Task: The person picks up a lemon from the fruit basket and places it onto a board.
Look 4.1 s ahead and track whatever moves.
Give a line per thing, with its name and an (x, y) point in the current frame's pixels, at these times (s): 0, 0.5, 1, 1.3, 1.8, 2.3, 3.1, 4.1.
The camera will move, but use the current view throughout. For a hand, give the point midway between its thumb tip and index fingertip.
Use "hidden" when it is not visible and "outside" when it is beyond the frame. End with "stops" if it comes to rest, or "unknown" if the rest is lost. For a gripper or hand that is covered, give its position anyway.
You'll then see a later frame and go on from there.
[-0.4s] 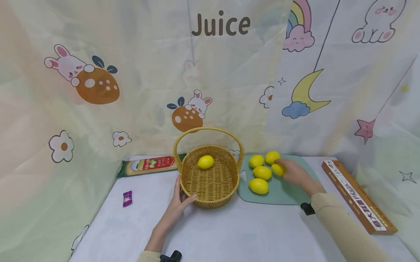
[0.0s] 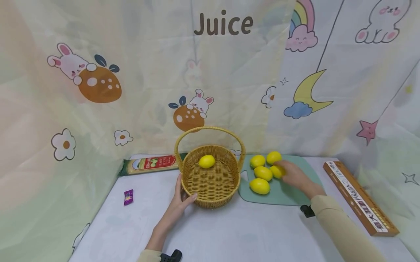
right hand: (281, 170) (283, 170) (280, 168) (272, 167) (257, 173) (239, 176) (217, 169) (210, 163)

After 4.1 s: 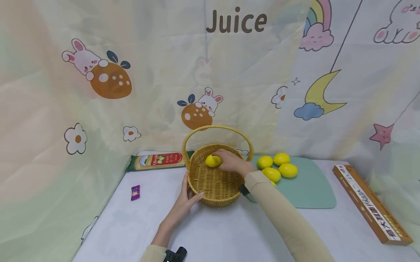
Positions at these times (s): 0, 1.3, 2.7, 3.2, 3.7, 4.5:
yellow lemon: (213, 161) (213, 179) (227, 183) (241, 184) (262, 181) (289, 182)
right hand: (217, 162) (213, 179) (228, 184) (241, 185) (265, 183) (290, 184)

